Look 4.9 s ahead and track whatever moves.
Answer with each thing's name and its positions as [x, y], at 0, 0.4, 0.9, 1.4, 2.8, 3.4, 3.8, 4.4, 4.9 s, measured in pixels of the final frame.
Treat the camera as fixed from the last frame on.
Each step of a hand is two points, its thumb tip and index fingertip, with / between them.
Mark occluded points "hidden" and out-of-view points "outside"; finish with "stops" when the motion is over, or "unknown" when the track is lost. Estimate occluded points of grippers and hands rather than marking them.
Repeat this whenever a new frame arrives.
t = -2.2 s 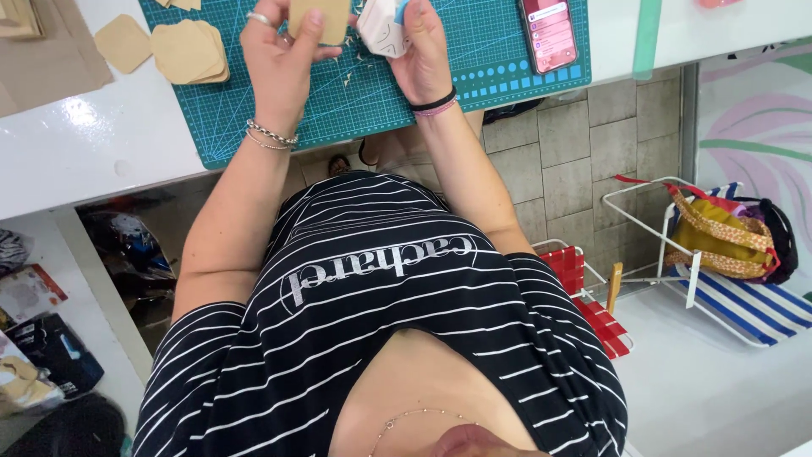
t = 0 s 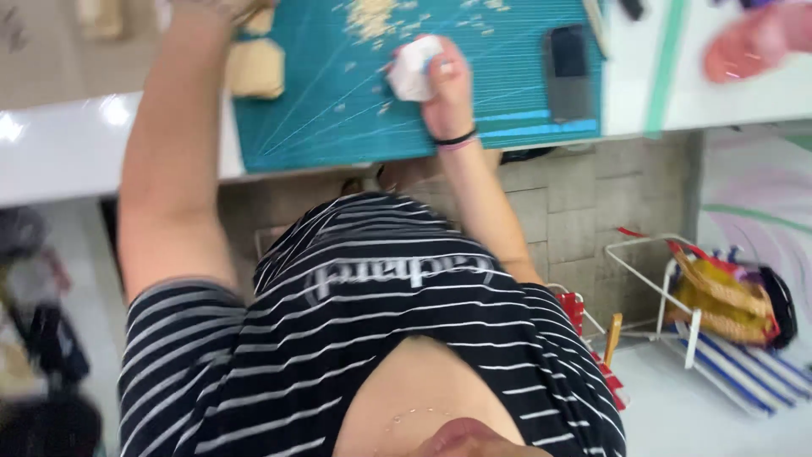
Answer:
tan kraft card: hidden outside [360, 44] [384, 60] [386, 72] [384, 68] [375, 70] [380, 71] [378, 62]
left hand: [238, 46]/[202, 25] outside [362, 45]/[362, 28] [385, 66]/[366, 71] [378, 67]/[381, 57] [387, 80]/[372, 66] [374, 70]/[372, 51] [387, 71]/[372, 69] [383, 73]/[364, 69]
right hand: [434, 62]/[420, 43] [433, 65]/[415, 47] [446, 56]/[423, 45] [447, 62]/[425, 43] [439, 69]/[422, 46] [441, 65]/[424, 50] [450, 64]/[429, 41] [424, 66]/[428, 44] [433, 64]/[420, 48]

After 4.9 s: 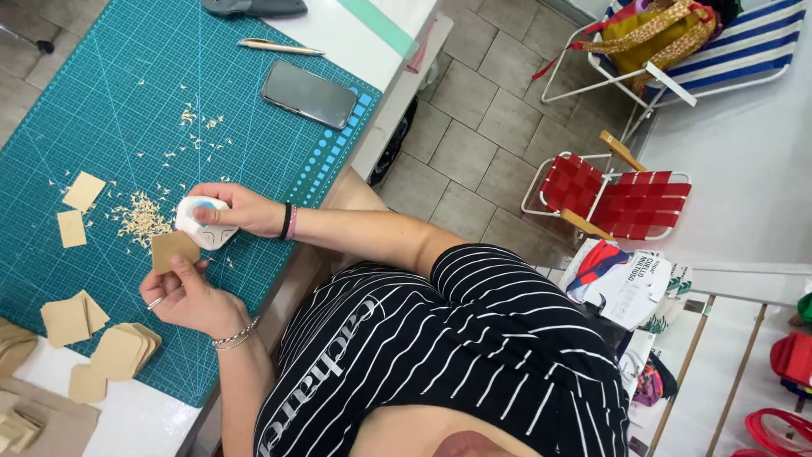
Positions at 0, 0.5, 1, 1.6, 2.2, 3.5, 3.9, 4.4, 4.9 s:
tan kraft card: [174, 251] [181, 251] [183, 249] [194, 257] [109, 361] [118, 353] stops
tan kraft card: [65, 321] [65, 321] [65, 321] [65, 321] hidden [64, 317] [35, 291] [178, 247] [183, 256]
left hand: [173, 261]/[162, 272] [167, 255]/[154, 249] [172, 248]/[163, 244] [192, 251]/[175, 253] [100, 347]/[93, 356] [91, 323]/[49, 327] [78, 287]/[4, 277] [176, 252]/[147, 239] [183, 255]/[157, 246]
right hand: [195, 216]/[183, 215] [210, 200]/[192, 202] [204, 215]/[182, 208] [192, 216]/[193, 214] [201, 205]/[181, 205] [194, 215]/[180, 210] [196, 204]/[181, 206] [199, 203]/[183, 199] [191, 216]/[183, 217]

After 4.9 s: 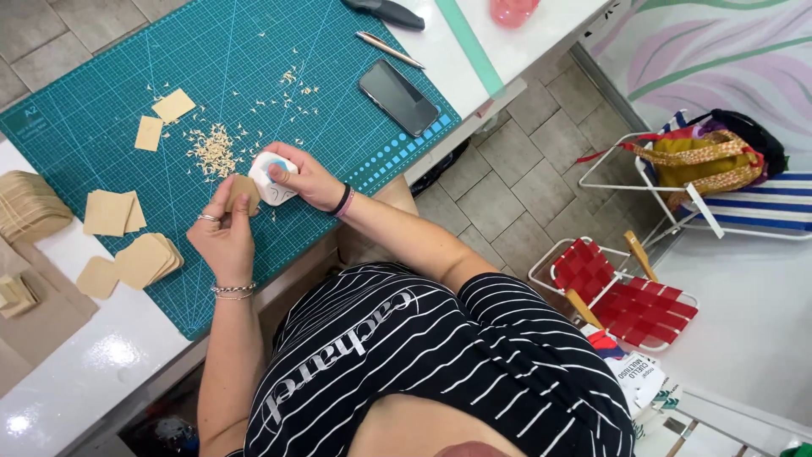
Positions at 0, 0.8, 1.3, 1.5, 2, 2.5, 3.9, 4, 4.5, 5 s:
left hand: [243, 193]/[226, 176] [232, 193]/[224, 195] [239, 201]/[226, 193] [243, 205]/[231, 197] [254, 192]/[238, 191] [225, 192]/[214, 185] [231, 188]/[219, 179] [235, 188]/[217, 181] [240, 191]/[230, 188] [246, 192]/[238, 191]
right hand: [266, 162]/[257, 160] [272, 160]/[259, 148] [257, 183]/[246, 161] [259, 183]/[249, 168] [267, 165]/[264, 164] [271, 154]/[260, 147] [267, 156]/[255, 147] [272, 150]/[263, 143] [277, 155]/[264, 153] [280, 154]/[272, 151]

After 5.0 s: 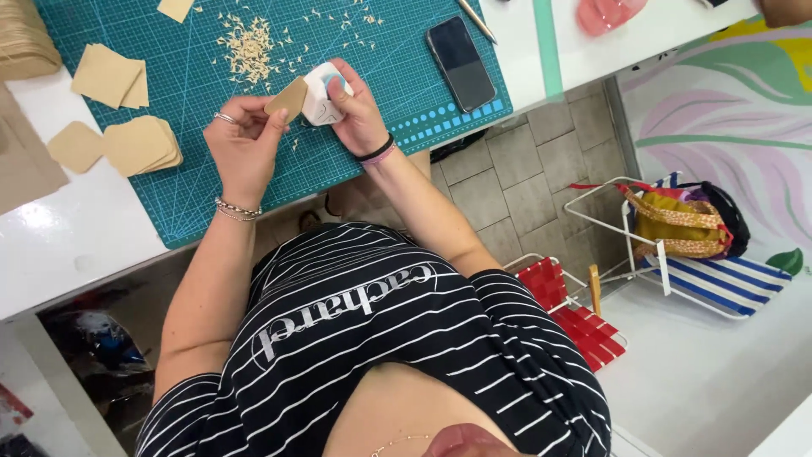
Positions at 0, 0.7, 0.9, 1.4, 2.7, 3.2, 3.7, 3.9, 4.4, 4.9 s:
white and blue corner punch: [324, 94] [317, 92] [312, 98] [306, 105] [307, 100] [307, 102] [321, 97] [319, 101] [325, 110] [321, 102]
tan kraft card: [288, 100] [271, 112] [265, 114] [267, 117] [144, 148] stops
tan kraft card: [105, 75] [105, 75] [105, 75] [105, 75] hidden hidden [275, 99] [279, 104] [289, 119] [274, 105]
left hand: [285, 110]/[277, 105] [265, 104]/[270, 94] [264, 108]/[269, 96] [269, 114]/[268, 109] unknown
right hand: [333, 80]/[323, 74] [325, 90]/[313, 73] [313, 102]/[305, 81] [302, 108]/[296, 91] [315, 92]/[304, 78] [314, 91]/[303, 80] [340, 84]/[316, 63] [335, 90]/[316, 77] [328, 96]/[322, 91] [339, 90]/[315, 78]

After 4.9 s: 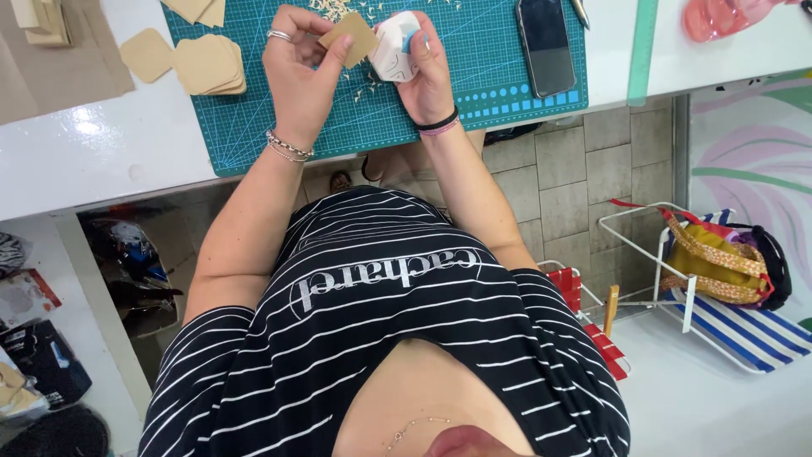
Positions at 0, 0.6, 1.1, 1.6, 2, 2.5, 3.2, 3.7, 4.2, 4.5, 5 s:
tan kraft card: [349, 39] [358, 58] [346, 42] [359, 51] [355, 60] [347, 62] [331, 43] [331, 49] [334, 48] [316, 43] [213, 57]
left hand: [349, 36]/[329, 33] [365, 55]/[346, 46] [349, 38]/[330, 25] [360, 51]/[339, 55] [362, 60]/[348, 52] [355, 61]/[369, 34] [348, 42]/[324, 44] [353, 50]/[326, 51] [359, 50]/[353, 20] [341, 40]/[317, 13] outside
right hand: [419, 36]/[395, 19] [401, 42]/[393, 36] [414, 35]/[390, 21] [409, 39]/[390, 28] [397, 46]/[394, 35] [392, 34]/[386, 24] [390, 40]/[380, 18] [394, 42]/[387, 34] [394, 38]/[385, 20] [403, 40]/[401, 6] [413, 28]/outside

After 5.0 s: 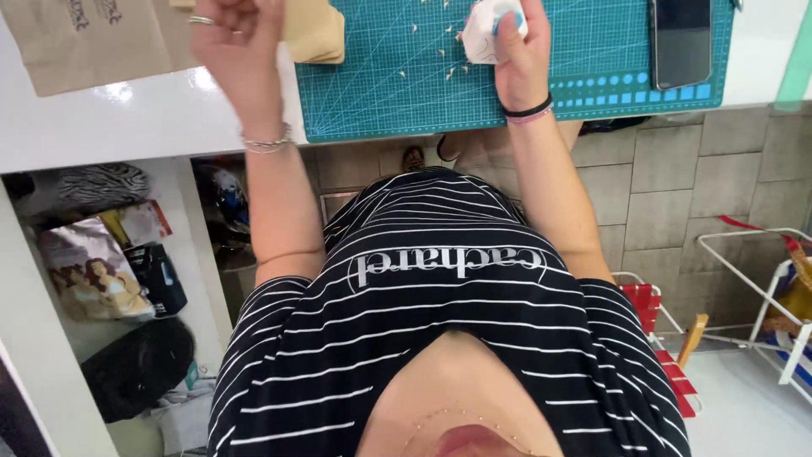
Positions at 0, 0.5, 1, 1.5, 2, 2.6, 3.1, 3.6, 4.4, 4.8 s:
white and blue corner punch: [491, 30] [488, 27] [479, 34] [487, 39] [481, 35] [473, 30] [475, 27] [480, 36] stops
right hand: [509, 21]/outside [499, 16]/outside [478, 22]/outside [489, 26]/[483, 7] [485, 25]/[484, 1] [474, 17]/outside [477, 14]/outside [480, 22]/[476, 2] stops

